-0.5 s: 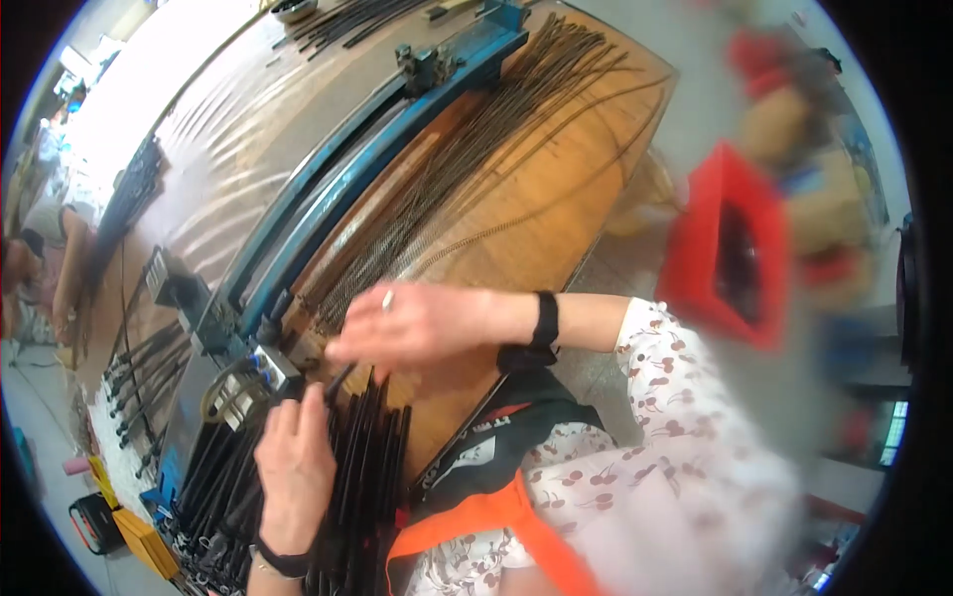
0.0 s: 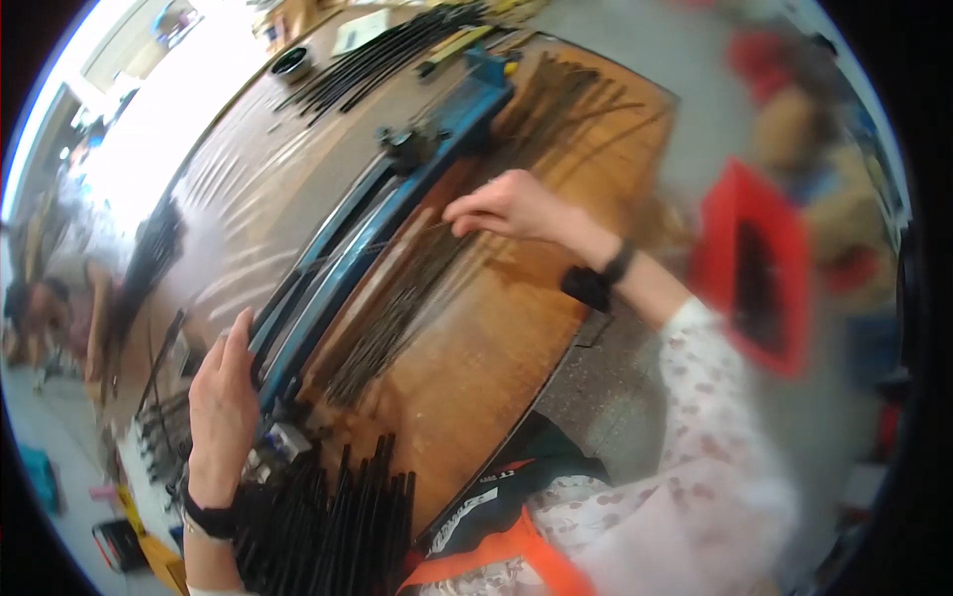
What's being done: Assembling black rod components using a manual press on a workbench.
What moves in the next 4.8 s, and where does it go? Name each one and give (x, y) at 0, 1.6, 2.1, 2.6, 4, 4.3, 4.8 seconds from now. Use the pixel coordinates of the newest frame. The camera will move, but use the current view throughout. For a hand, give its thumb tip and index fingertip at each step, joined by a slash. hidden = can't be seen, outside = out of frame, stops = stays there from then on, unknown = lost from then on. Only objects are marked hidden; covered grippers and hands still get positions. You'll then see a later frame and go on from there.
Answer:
black rod with end fitting: hidden (311, 502) (320, 488) (299, 505) (328, 485) (321, 495) (296, 500)
left hand: (244, 356)/(252, 308) (341, 485)/(343, 451) (363, 453)/(359, 434) (342, 504)/(337, 503) (366, 448)/(360, 437) (344, 472)/(336, 457) (316, 482)/(309, 468)
right hand: (457, 228)/(447, 217) (387, 433)/(360, 423) (427, 321)/(419, 320) (396, 440)/(373, 441) (428, 371)/(424, 362) (421, 361)/(421, 354) (388, 363)/(381, 352)

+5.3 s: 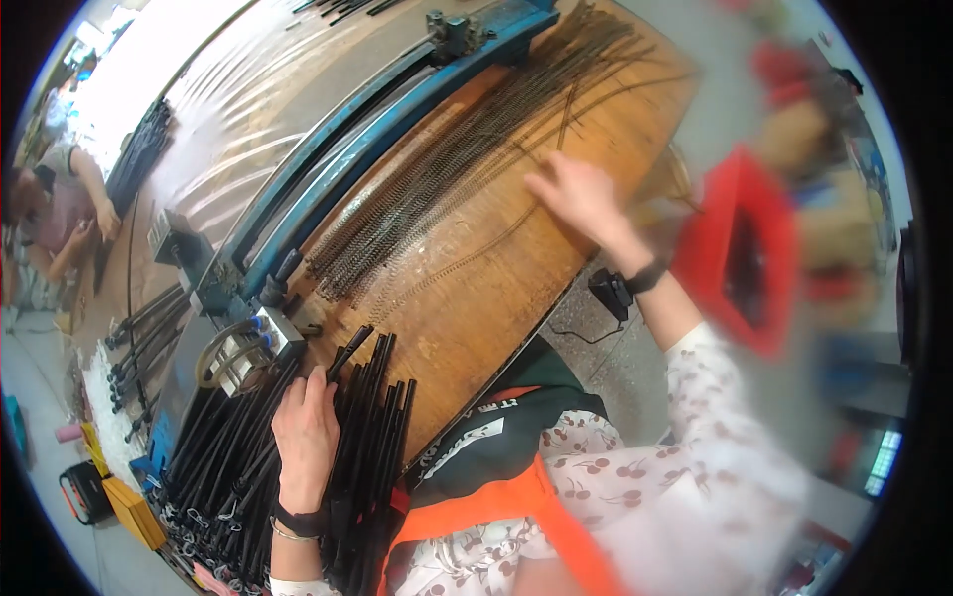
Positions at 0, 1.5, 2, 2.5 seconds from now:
black rod with end fitting: (298, 417) (278, 441) (287, 447) (280, 460)
long thin coil spring: (529, 215) (457, 272) hidden hidden
left hand: (328, 388)/(321, 372) (309, 414)/(300, 395) (335, 414)/(333, 395) (351, 409)/(336, 392)
right hand: (532, 172)/(544, 148) (432, 301)/(405, 288) (386, 386)/(349, 353) (420, 244)/(420, 241)

